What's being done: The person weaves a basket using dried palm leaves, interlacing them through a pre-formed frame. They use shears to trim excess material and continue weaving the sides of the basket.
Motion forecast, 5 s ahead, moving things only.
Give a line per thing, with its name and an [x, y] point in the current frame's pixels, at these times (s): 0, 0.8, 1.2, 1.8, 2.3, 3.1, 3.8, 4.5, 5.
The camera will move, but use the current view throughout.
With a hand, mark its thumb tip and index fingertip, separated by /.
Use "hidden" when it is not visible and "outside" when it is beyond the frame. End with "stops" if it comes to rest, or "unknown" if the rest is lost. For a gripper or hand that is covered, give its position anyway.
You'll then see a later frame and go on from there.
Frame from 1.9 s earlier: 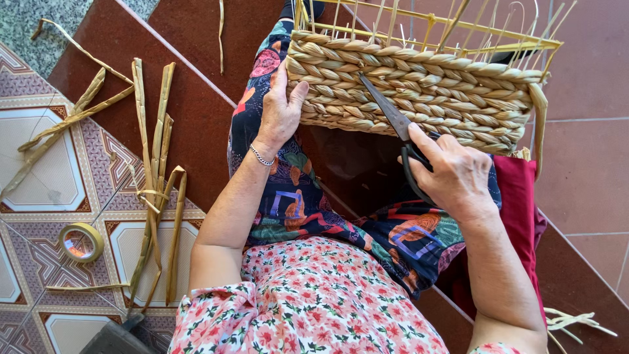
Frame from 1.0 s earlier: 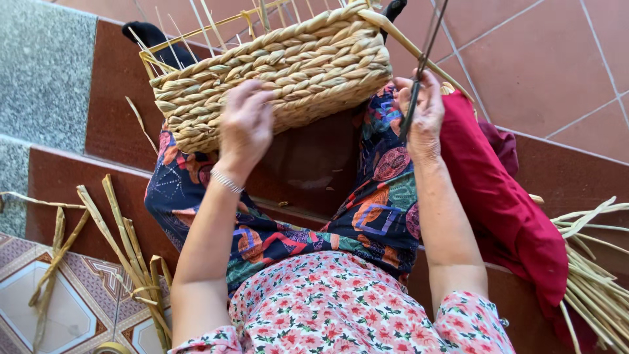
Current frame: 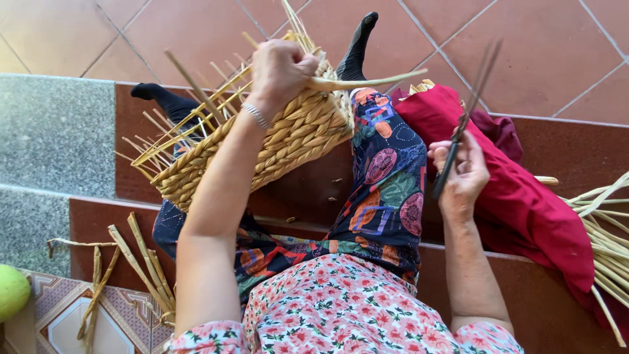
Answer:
woven basket with wire frame: [258, 128] [272, 138] [260, 147] [247, 138] [236, 142] [240, 138] [243, 157] [245, 143] [245, 143]
black-handled shears: [460, 130] [354, 165] [429, 208] [474, 298] [480, 299] stops
red cloth: [511, 187] [511, 187] [511, 187] [511, 187] [481, 168] [479, 219] stops
tied bundle of dried leaves: [599, 236] [599, 236] [599, 236] [599, 236] [599, 236] [599, 236] [502, 186] [476, 152] [459, 168]
left hand: [313, 56]/[302, 68] [177, 142]/[186, 145] [166, 148]/[167, 146] [141, 157]/[158, 163] [122, 175]/[142, 176] [122, 169]/[139, 172] [142, 174]/[151, 174] [210, 176]/[170, 162] [337, 150]/[352, 136]
right hand: [439, 149]/[456, 130] [413, 150]/[435, 125] [435, 220]/[456, 203] [458, 312]/[476, 293] [507, 174]/[510, 171] [426, 239]/[433, 237] [412, 107]/[416, 109] [405, 117]/[404, 118] [434, 194]/[462, 141]

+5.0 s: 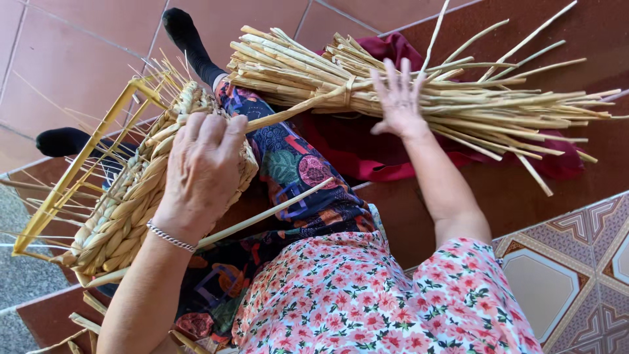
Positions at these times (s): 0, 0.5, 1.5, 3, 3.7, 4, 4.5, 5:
woven basket with wire frame: [138, 177] [138, 177] [138, 177] [136, 170] [126, 191] [135, 183] [110, 201] [105, 206]
tied bundle of dried leaves: [383, 96] [456, 84] [369, 157] stops
long dried leaf strand: [295, 110] [345, 116] [223, 169] [145, 163] [192, 175] [154, 198] [130, 220] [135, 235]
left hand: [234, 140]/[242, 118] [254, 150]/[253, 142] [179, 245]/[158, 241] [90, 222]/[85, 211] [86, 225]/[94, 219] [82, 230]/[91, 220] [76, 245]/[47, 225] [65, 249]/[35, 242]
right hand: [373, 131]/[374, 69] [496, 77]/[480, 68] [165, 250]/[140, 237] [140, 279]/[129, 262] [46, 226]/[55, 215] [99, 206]/[107, 190] [77, 216]/[74, 206] [65, 215]/[59, 195]

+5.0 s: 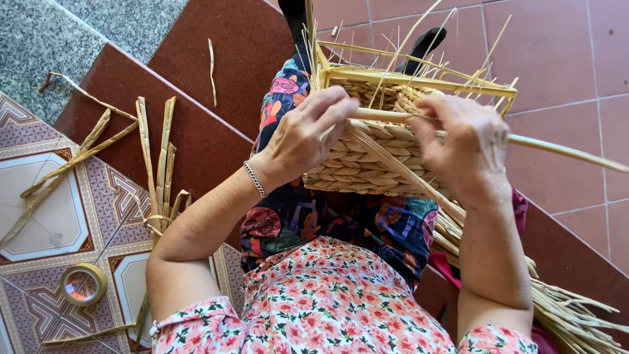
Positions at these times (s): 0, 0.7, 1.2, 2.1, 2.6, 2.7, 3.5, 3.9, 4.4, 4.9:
woven basket with wire frame: [393, 133] [396, 125] [381, 132] [398, 143] [398, 141] [398, 140] [396, 139] [400, 141] [404, 142] [410, 152]
long dried leaf strand: [413, 177] [391, 208] [389, 199] [545, 139] [517, 155] [516, 160] [437, 160] [453, 186] [526, 231] [467, 212]
left hand: [345, 124]/[351, 104] [347, 95]/[347, 71] [361, 96]/[359, 63] [366, 152]/[357, 129] [359, 144]/[352, 139] [363, 135]/[353, 131] [373, 126]/[392, 115] [385, 140]/[387, 122] [382, 135]/[382, 131] [370, 134]/[373, 129]
right hand: [403, 122]/[414, 109] [397, 134]/[401, 125] [403, 139]/[402, 131] [428, 120]/[432, 116] [383, 127]/[410, 131] [383, 131]/[409, 137] [443, 142]/[453, 133] [440, 124]/[445, 122] [403, 142]/[428, 147] [536, 219]/[534, 216]

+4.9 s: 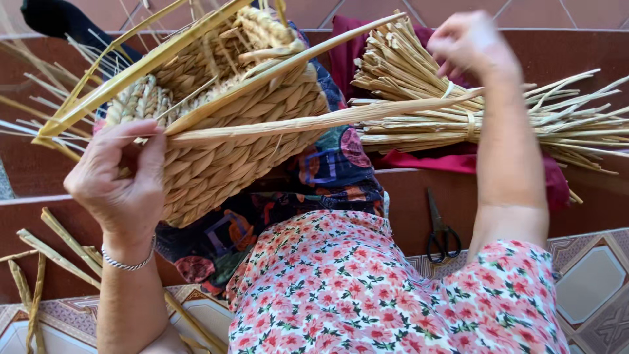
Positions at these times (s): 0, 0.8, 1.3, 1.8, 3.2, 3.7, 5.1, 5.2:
woven basket with wire frame: [216, 113] [222, 116] [219, 104] [210, 97] [214, 102] [214, 98] [197, 106] [184, 112]
tied bundle of dried leaves: [472, 126] [472, 126] [464, 121] [485, 112] [492, 117] [494, 108] [461, 115] [461, 115]
long dried leaf strand: [329, 120] [305, 129] [305, 124] [311, 112] [301, 117] [297, 113] [248, 45] [295, 117]
thick dried leaf strand: hidden hidden hidden hidden hidden hidden [507, 170] [477, 177]
left hand: [158, 132]/[148, 128] [167, 139]/[163, 137] [149, 132]/[145, 127] [134, 129]/[132, 124] [137, 135]/[135, 125] [134, 129]/[129, 122] [138, 116]/[133, 111] [135, 119]/[128, 115]
right hand: [434, 47]/[433, 44] [364, 83]/[367, 76] [374, 130]/[378, 108] [445, 91]/[452, 85] [400, 110]/[403, 112] [430, 143]/[430, 106] [352, 187]/[348, 192] [347, 177]/[344, 179]

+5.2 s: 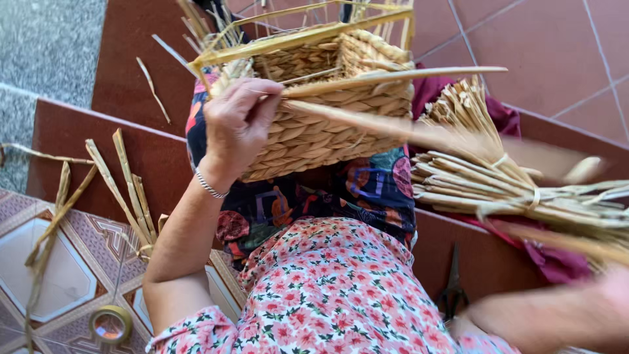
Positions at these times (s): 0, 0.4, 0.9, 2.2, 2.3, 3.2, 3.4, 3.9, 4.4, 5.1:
woven basket with wire frame: [314, 98] [309, 95] [308, 81] [313, 86] [309, 87] [284, 72] [287, 76] [296, 73] [283, 74] [285, 65]
long dried leaf strand: [413, 133] [396, 132] [415, 134] [387, 100] [371, 90] [401, 104] stops
thick dried leaf strand: [565, 241] [564, 198] [294, 90] [442, 119] [455, 109] [349, 150] [353, 150] [350, 157] [304, 93] [277, 60]
left hand: [276, 91]/[276, 86] [276, 96]/[271, 91] [286, 110]/[280, 94] [291, 72]/[281, 68] [289, 72]/[282, 64] outside [238, 2]/outside [287, 93]/[320, 88] [279, 59]/[270, 50] [282, 51]/[269, 49]
right hand: [431, 201]/[425, 201] [408, 124]/[413, 115] [303, 97]/[309, 86] [597, 149]/[605, 138] outside [298, 106]/[304, 94] [300, 115]/[309, 102] [309, 105]/[311, 96] [306, 120]/[307, 104] [289, 117]/[282, 99]

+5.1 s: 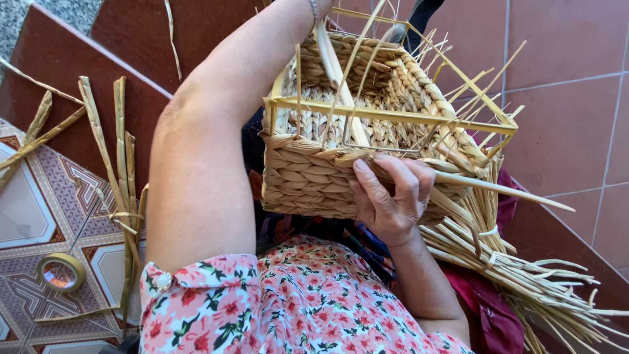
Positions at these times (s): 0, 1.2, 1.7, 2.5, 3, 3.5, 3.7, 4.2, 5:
woven basket with wire frame: [374, 133] [368, 139] [368, 141] [377, 125] [374, 123] [381, 139] [368, 132] [381, 127] [376, 118]
thick dried leaf strand: [339, 84] [486, 75] [484, 81] [513, 106] [517, 98] [418, 163] [403, 178] [489, 194] [396, 251]
left hand: [350, 79]/[335, 67] [405, 145]/[415, 146] [389, 139]/[408, 138] [404, 124]/[404, 112] [472, 111]/[460, 101] [379, 184]/[391, 159] [360, 133]/[376, 112] [365, 129]/[384, 114] [419, 83]/[403, 98]
right hand: [351, 179]/[356, 166] [464, 161]/[476, 162] [463, 142]/[467, 144] [432, 194]/[439, 194] [463, 192]/[475, 173] [429, 170]/[457, 185] [404, 224]/[420, 212] [550, 285]/[576, 279] [407, 331]/[422, 323]

